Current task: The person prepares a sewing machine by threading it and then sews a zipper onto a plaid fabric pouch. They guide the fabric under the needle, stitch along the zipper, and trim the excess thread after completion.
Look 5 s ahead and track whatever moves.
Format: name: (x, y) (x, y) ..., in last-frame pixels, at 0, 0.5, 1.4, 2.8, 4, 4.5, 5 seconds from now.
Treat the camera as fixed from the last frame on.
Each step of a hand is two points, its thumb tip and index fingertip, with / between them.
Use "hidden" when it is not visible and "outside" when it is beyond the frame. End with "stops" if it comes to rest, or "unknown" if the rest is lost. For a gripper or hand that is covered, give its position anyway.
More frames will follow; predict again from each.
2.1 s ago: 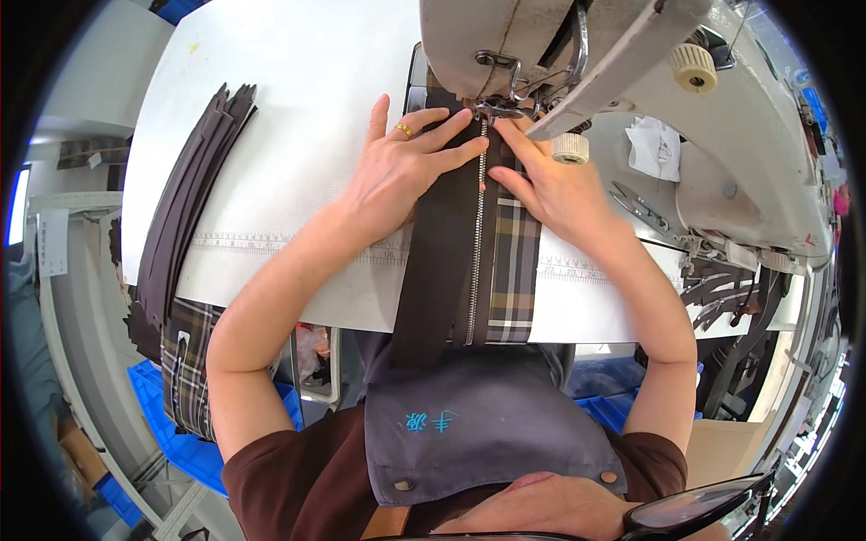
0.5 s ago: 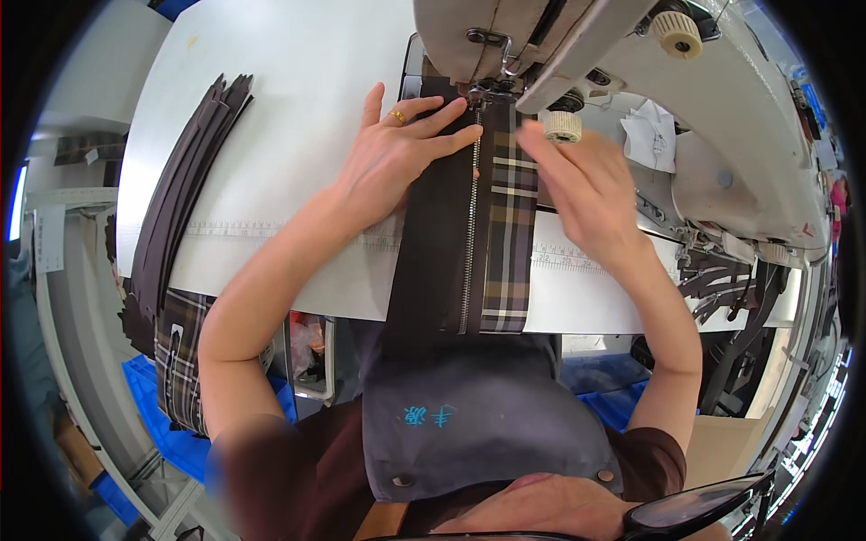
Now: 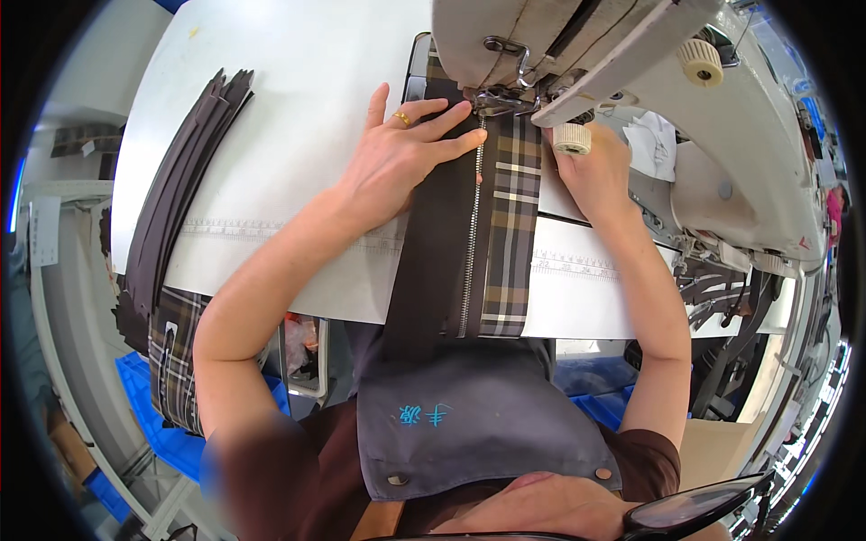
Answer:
left hand: (447, 172)/(475, 136) (447, 171)/(478, 136) (451, 174)/(476, 137) (429, 160)/(478, 139) (444, 167)/(468, 132) (428, 161)/(474, 135) (407, 164)/(480, 144)
right hand: (556, 134)/(551, 126) (524, 154)/(503, 134) (535, 129)/(542, 131) (545, 134)/(547, 133) (539, 118)/(526, 107) (546, 156)/(540, 142) (501, 168)/(495, 138)

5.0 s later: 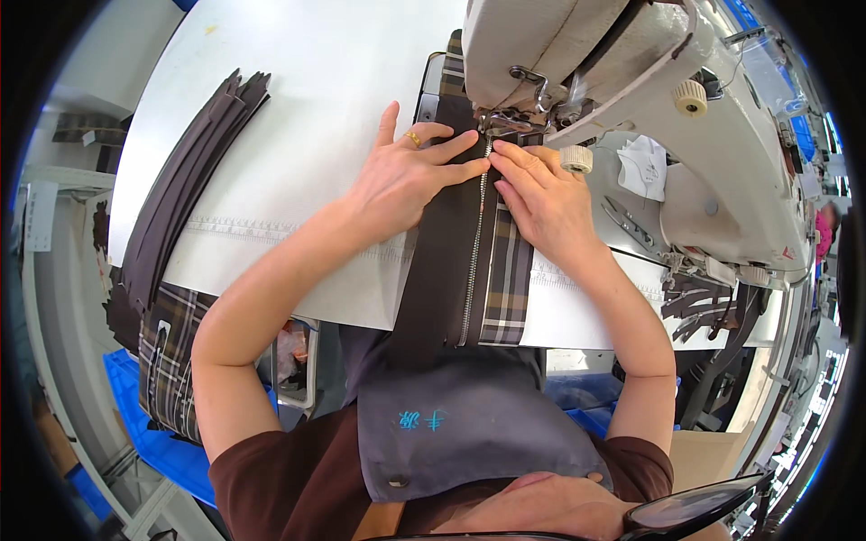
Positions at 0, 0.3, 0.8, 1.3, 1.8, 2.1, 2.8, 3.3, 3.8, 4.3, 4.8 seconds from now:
plaid fabric panel with zipper and dark brown strip: (478, 241) (477, 238) (475, 231) (470, 228) (461, 219) (471, 225) (467, 228) (464, 216) (467, 225) (473, 234) (474, 238)
left hand: (412, 177)/(483, 161) (418, 179)/(485, 158) (419, 171)/(481, 151) (436, 167)/(477, 144) (427, 163)/(471, 143) (412, 270)/(453, 248) (424, 306)/(437, 276) (414, 303)/(426, 278) (420, 309)/(430, 278) (428, 312)/(445, 278) (422, 313)/(447, 294)
right hand: (502, 185)/(498, 156) (504, 186)/(499, 156) (507, 177)/(500, 152) (507, 182)/(495, 160) (495, 201)/(480, 184) (481, 304)/(464, 288) (471, 329)/(461, 313) (461, 330)/(450, 316) (467, 334)/(461, 317) (478, 337)/(462, 321) (469, 336)/(448, 320)

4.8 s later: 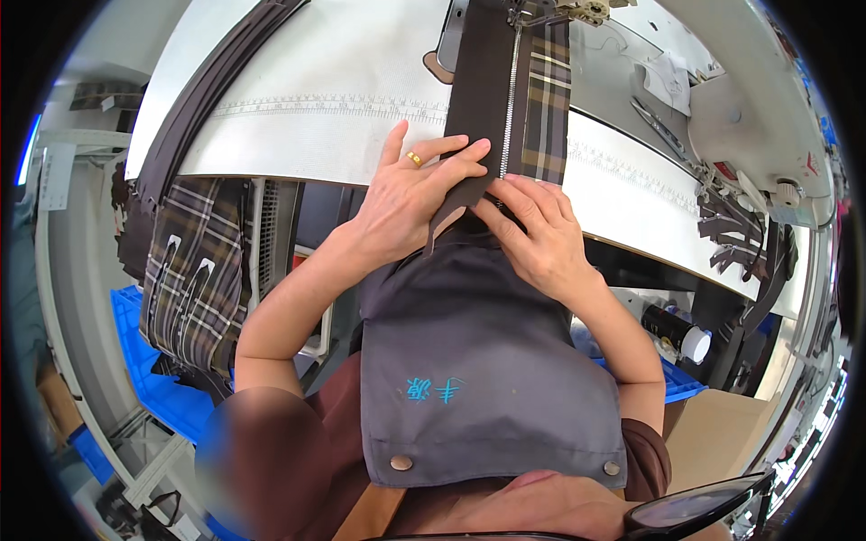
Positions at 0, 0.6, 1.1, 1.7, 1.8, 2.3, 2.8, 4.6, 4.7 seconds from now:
left hand: (451, 198)/(480, 169) (452, 194)/(481, 164) (474, 209)/(487, 153) (474, 215)/(488, 151) (469, 211)/(484, 155) (457, 203)/(483, 149) (455, 199)/(480, 171) (438, 198)/(479, 178) (437, 199)/(478, 179)
right hand: (502, 226)/(480, 200) (504, 227)/(485, 194) (500, 231)/(485, 201) (505, 232)/(501, 211) (505, 235)/(490, 213) (505, 223)/(498, 198) (520, 227)/(506, 201) (521, 244)/(513, 227) (518, 244)/(510, 227)

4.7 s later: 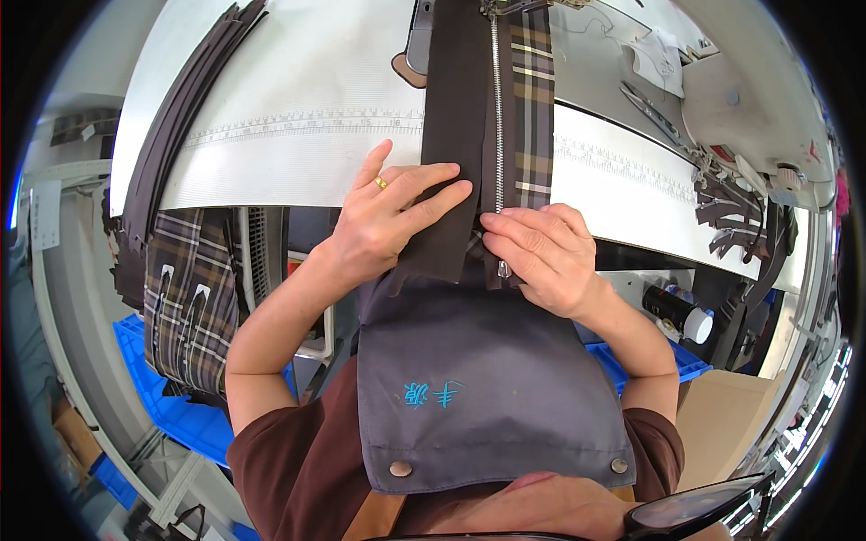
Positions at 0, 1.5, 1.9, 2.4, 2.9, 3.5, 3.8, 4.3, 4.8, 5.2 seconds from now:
plaid fabric panel with zipper and dark brown strip: (492, 115) (488, 111) (490, 105) (490, 101) (490, 98) (490, 97) (490, 97) (488, 67) (486, 47) (480, 39)
left hand: (421, 209)/(462, 186) (452, 86)/(462, 58) (466, 85)/(464, 54) (457, 57)/(469, 38) (475, 59)/(499, 29) (472, 59)/(500, 20) (461, 89)/(473, 50) (466, 89)/(474, 53) (467, 91)/(479, 45) (471, 85)/(482, 39)
right hand: (509, 249)/(499, 234) (502, 237)/(481, 207) (508, 242)/(482, 211) (511, 212)/(485, 179) (507, 203)/(486, 170) (506, 203)/(484, 170) (506, 210)/(483, 178) (493, 207)/(485, 150) (499, 140)/(489, 98) (504, 82)/(494, 48)

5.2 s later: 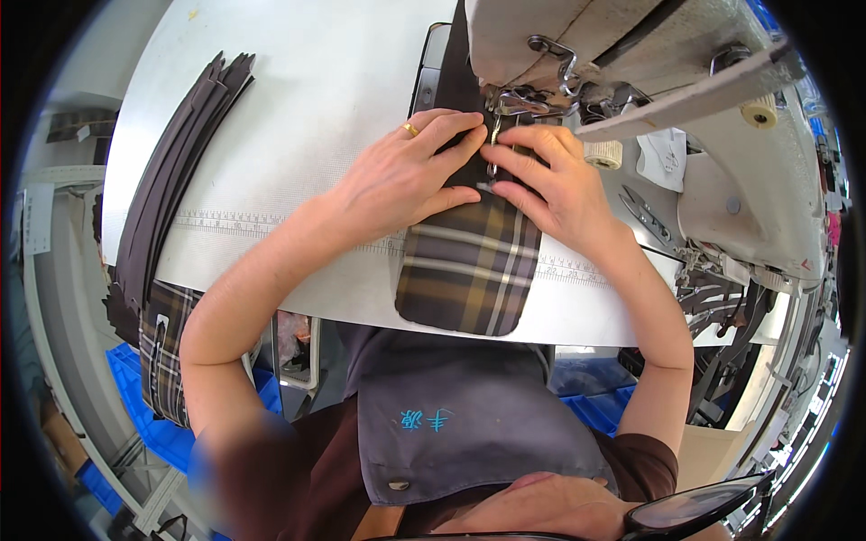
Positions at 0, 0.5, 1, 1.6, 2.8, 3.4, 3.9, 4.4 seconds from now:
left hand: (467, 187)/(484, 135) (468, 158)/(486, 141) (470, 140)/(484, 129) (467, 142)/(483, 132) (470, 118)/(477, 112) (479, 115)/(481, 100) (465, 136)/(479, 130) (458, 139)/(482, 130)
right hand: (502, 185)/(495, 151) (522, 182)/(497, 159) (555, 139)/(539, 133) (513, 151)/(504, 130) (459, 220)/(463, 199) (481, 233)/(479, 213) (502, 216)/(493, 191) (527, 166)/(499, 136)

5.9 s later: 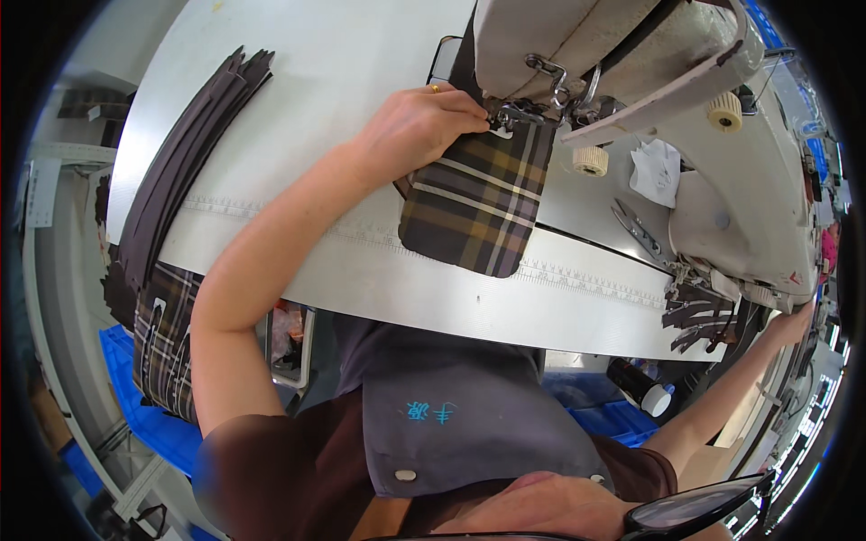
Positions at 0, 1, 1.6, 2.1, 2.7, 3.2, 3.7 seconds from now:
plaid fabric panel with zipper and dark brown strip: (487, 128) (488, 125) (479, 117) (470, 111) (296, 120) (278, 211) (273, 178)
left hand: (456, 129)/(482, 123) (460, 121)/(481, 119) (442, 15)/(455, 3) (462, 8)/(461, 1) (149, 173)/(156, 144) (177, 308)/(190, 277) (173, 238)/(155, 215)
right hand: (804, 296)/(809, 295) (797, 311)/(794, 300) (642, 252)/(663, 229) (596, 221)/(603, 197) (592, 215)/(595, 191) (352, 216)/(319, 197) (331, 140)/(335, 140)

